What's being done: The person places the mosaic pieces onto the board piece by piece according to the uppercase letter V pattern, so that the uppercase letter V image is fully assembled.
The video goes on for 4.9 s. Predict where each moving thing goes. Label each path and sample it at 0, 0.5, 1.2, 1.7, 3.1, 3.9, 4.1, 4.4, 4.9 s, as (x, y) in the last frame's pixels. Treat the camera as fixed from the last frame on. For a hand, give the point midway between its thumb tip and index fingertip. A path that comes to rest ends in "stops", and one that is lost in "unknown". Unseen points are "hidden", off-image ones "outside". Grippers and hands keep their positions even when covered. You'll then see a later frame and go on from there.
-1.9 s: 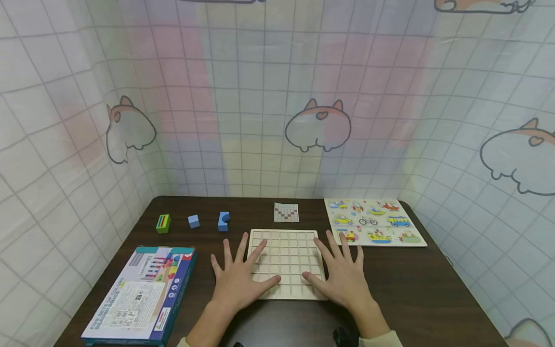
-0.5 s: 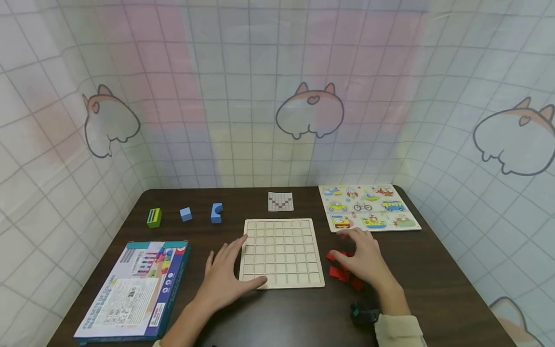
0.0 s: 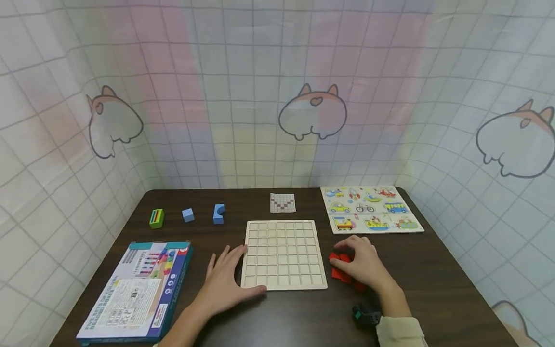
red square mosaic tile: (334, 257) (334, 257) (326, 256) (310, 258) (284, 268) stops
right hand: (330, 251) (328, 253) (319, 252) (304, 256) (281, 265) (279, 266) (280, 266) (281, 265) (289, 259)

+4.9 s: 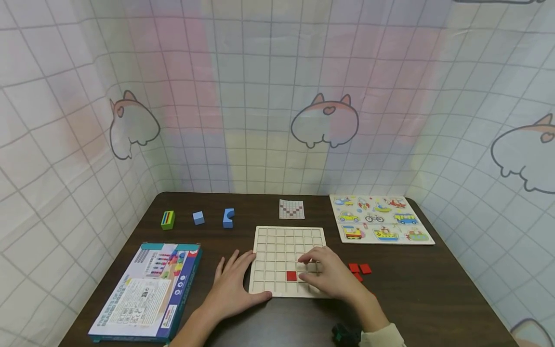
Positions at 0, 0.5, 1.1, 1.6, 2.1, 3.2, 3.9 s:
red square mosaic tile: (354, 268) (354, 268) (354, 268) (354, 268) (354, 268) (351, 265) (338, 263)
right hand: (297, 265) (312, 262) (327, 260) (338, 259) (343, 263) (344, 261) (331, 261)

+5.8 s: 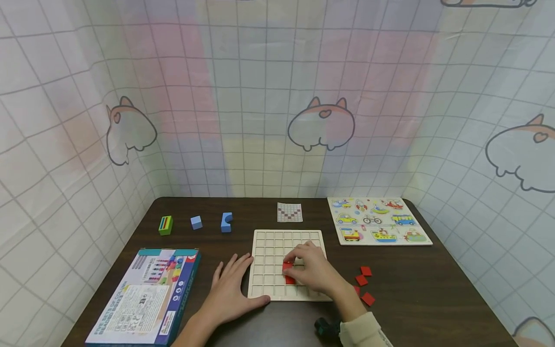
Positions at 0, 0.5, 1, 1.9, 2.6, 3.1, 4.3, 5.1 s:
red square mosaic tile: (344, 285) (344, 285) (344, 285) (344, 285) hidden hidden (345, 285) (331, 276)
right hand: (283, 264) (276, 265) (275, 265) (276, 265) (291, 267) (310, 270) (337, 280) (324, 273)

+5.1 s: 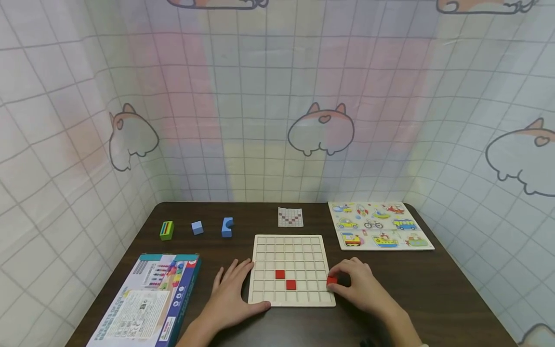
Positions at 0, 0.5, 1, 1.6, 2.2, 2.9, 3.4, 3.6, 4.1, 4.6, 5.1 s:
red square mosaic tile: (332, 280) (306, 271) (282, 266) (272, 264) stops
right hand: (325, 277) (301, 268) (278, 264) (267, 261) (266, 261) (280, 262) (307, 271) (320, 274) (337, 278) (347, 289) (348, 289)

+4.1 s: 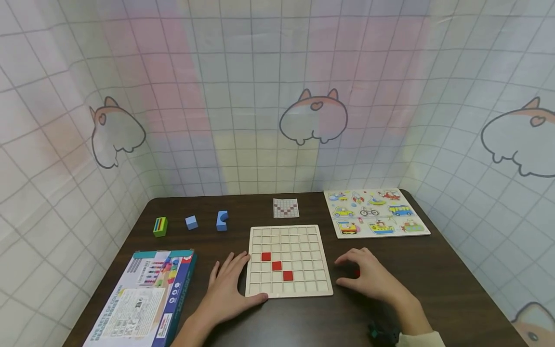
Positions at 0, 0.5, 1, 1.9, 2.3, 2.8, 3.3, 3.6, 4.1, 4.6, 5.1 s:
red square mosaic tile: hidden (352, 283) (352, 282) (343, 275) (320, 268) (290, 257) (270, 249) (262, 248) (257, 248) stops
right hand: (333, 268) (343, 279) (344, 279) (335, 271) (314, 265) (286, 255) (267, 247) (260, 246) (254, 246) stops

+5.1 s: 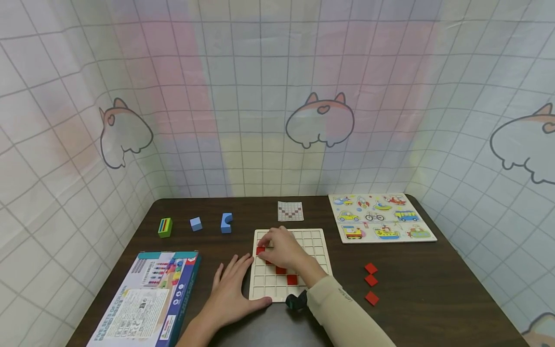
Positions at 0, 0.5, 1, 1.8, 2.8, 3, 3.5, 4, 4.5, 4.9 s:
red square mosaic tile: (372, 299) (372, 299) (372, 299) (372, 299) (372, 299) (372, 299) (368, 294) (366, 291) (346, 280) (320, 270)
right hand: (259, 247) (267, 254) (285, 264) (326, 276) (363, 293) (364, 293) (360, 289) (358, 287) (338, 277) (314, 268)

